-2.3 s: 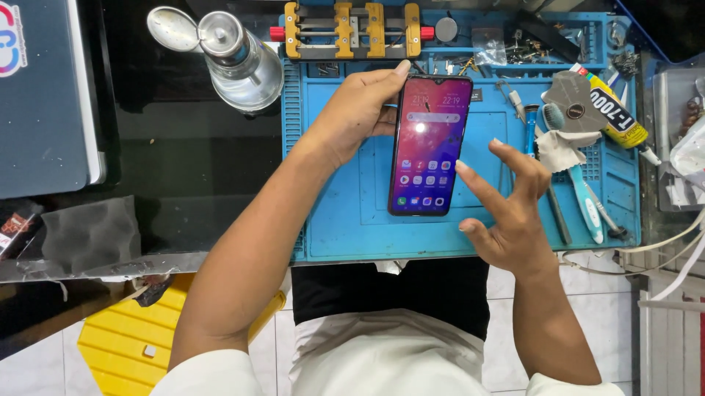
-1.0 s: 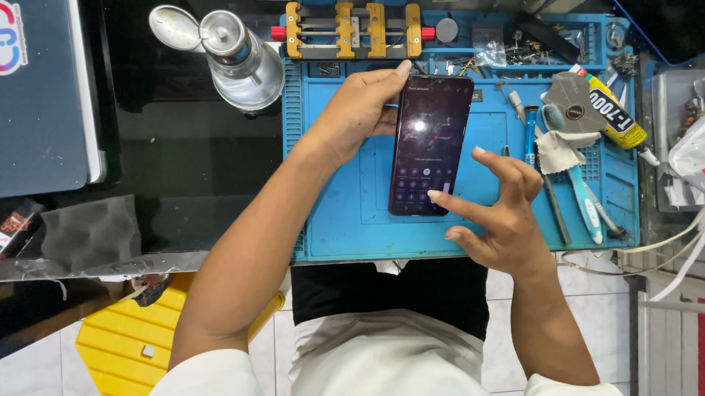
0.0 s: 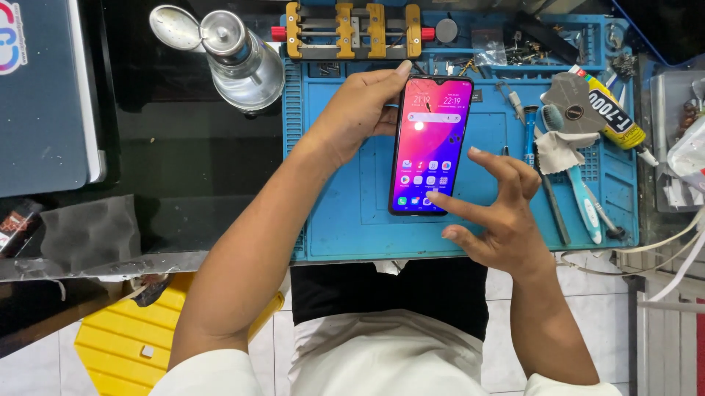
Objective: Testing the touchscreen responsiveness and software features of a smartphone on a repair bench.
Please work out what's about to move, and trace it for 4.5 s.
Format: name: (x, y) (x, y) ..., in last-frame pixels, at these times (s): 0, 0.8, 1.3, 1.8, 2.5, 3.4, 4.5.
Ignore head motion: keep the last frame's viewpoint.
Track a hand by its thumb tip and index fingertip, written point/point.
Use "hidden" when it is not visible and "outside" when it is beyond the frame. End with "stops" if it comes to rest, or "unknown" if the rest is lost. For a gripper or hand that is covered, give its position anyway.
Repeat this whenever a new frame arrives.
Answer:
right hand: (444, 231)/(433, 197) (425, 168)/(418, 120) (453, 184)/(445, 134) (450, 229)/(440, 192) (452, 223)/(442, 190) (454, 231)/(456, 179) (448, 244)/(444, 201)

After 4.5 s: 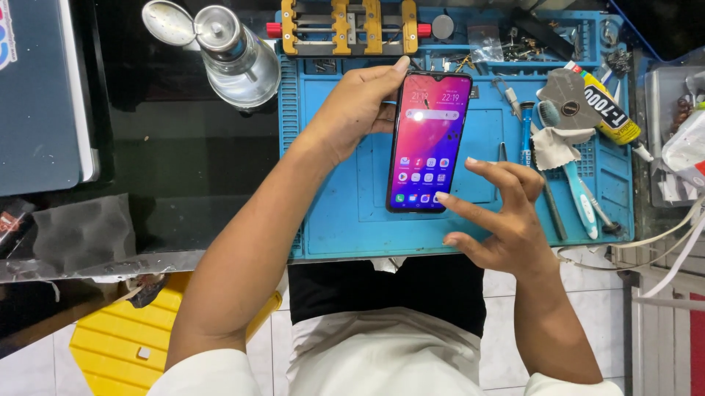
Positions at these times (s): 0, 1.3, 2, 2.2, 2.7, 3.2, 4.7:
right hand: (445, 240)/(441, 198) (405, 219)/(403, 161) (406, 219)/(403, 162) (406, 219)/(403, 160) (407, 219)/(403, 162) (429, 184)/(428, 134) (450, 148)/(456, 90)

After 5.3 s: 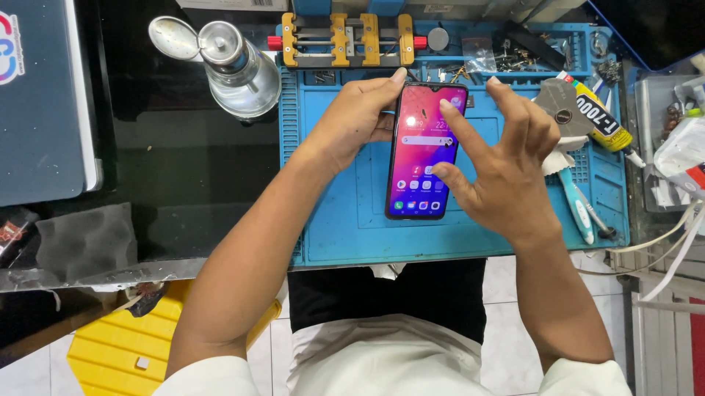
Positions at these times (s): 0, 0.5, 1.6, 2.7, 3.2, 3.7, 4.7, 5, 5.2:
right hand: (433, 166)/(444, 107) (405, 171)/(411, 112) (454, 175)/(458, 121) (437, 152)/(435, 110) (416, 170)/(416, 125) (414, 191)/(412, 153) (455, 150)/(455, 112) (444, 162)/(445, 125) (445, 162)/(442, 126)

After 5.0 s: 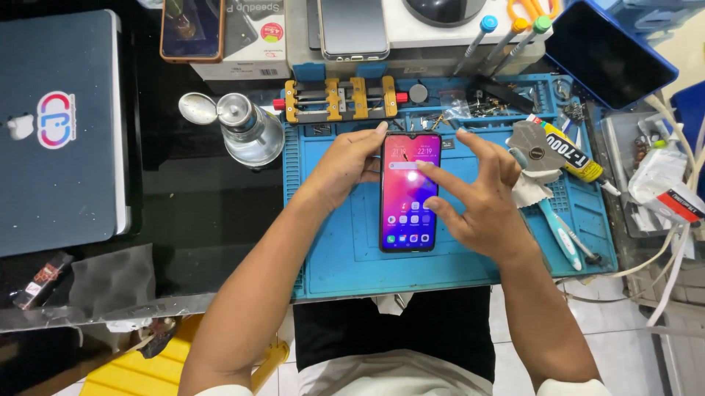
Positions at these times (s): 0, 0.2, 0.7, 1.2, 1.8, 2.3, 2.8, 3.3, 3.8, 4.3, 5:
right hand: (426, 198)/(424, 166) (426, 198)/(421, 167) (414, 215)/(407, 177) (399, 235)/(392, 198) (405, 241)/(399, 198) (428, 223)/(423, 181) (420, 246)/(417, 201) (404, 233)/(393, 190) (419, 236)/(418, 187) (418, 269)/(411, 228) (392, 255)/(385, 215)

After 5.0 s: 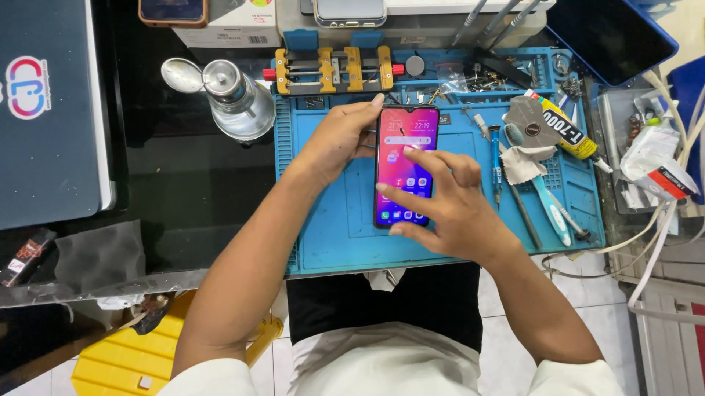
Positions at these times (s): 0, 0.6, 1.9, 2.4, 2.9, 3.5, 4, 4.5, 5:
left hand: (386, 97)/(399, 109) (386, 98)/(398, 107) (386, 97)/(401, 109) (386, 97)/(399, 108) (387, 94)/(396, 125) (371, 99)/(400, 119) (370, 98)/(400, 117) (375, 95)/(405, 114) (378, 95)/(402, 116)
right hand: (388, 231)/(381, 190) (429, 253)/(425, 214) (423, 253)/(419, 228) (425, 253)/(421, 223) (435, 236)/(437, 195) (424, 200)/(441, 154) (421, 207)/(436, 162) (421, 188)/(432, 143) (419, 239)/(415, 190)

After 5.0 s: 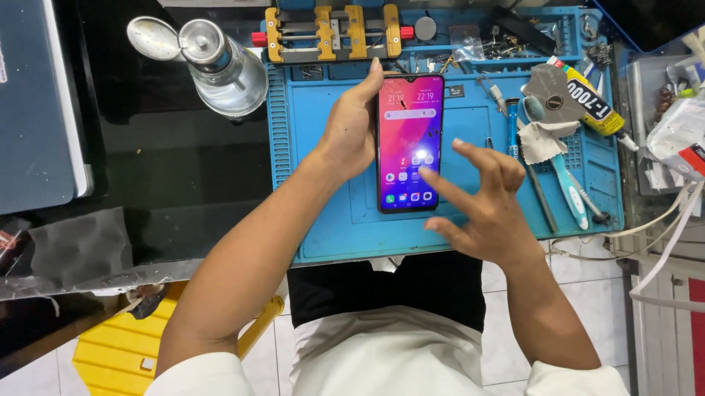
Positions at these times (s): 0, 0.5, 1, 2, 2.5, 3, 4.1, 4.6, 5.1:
left hand: (380, 64)/(407, 89) (378, 61)/(406, 86) (377, 60)/(408, 83) (376, 63)/(405, 71) (377, 61)/(400, 87) (372, 61)/(399, 86) (400, 79)/(406, 76) (399, 82)/(404, 74) (404, 83)/(408, 76)
right hand: (426, 227)/(422, 174) (437, 214)/(429, 165) (431, 224)/(415, 199) (431, 233)/(416, 208) (445, 221)/(430, 184) (455, 184)/(456, 131) (431, 180)/(443, 137) stops

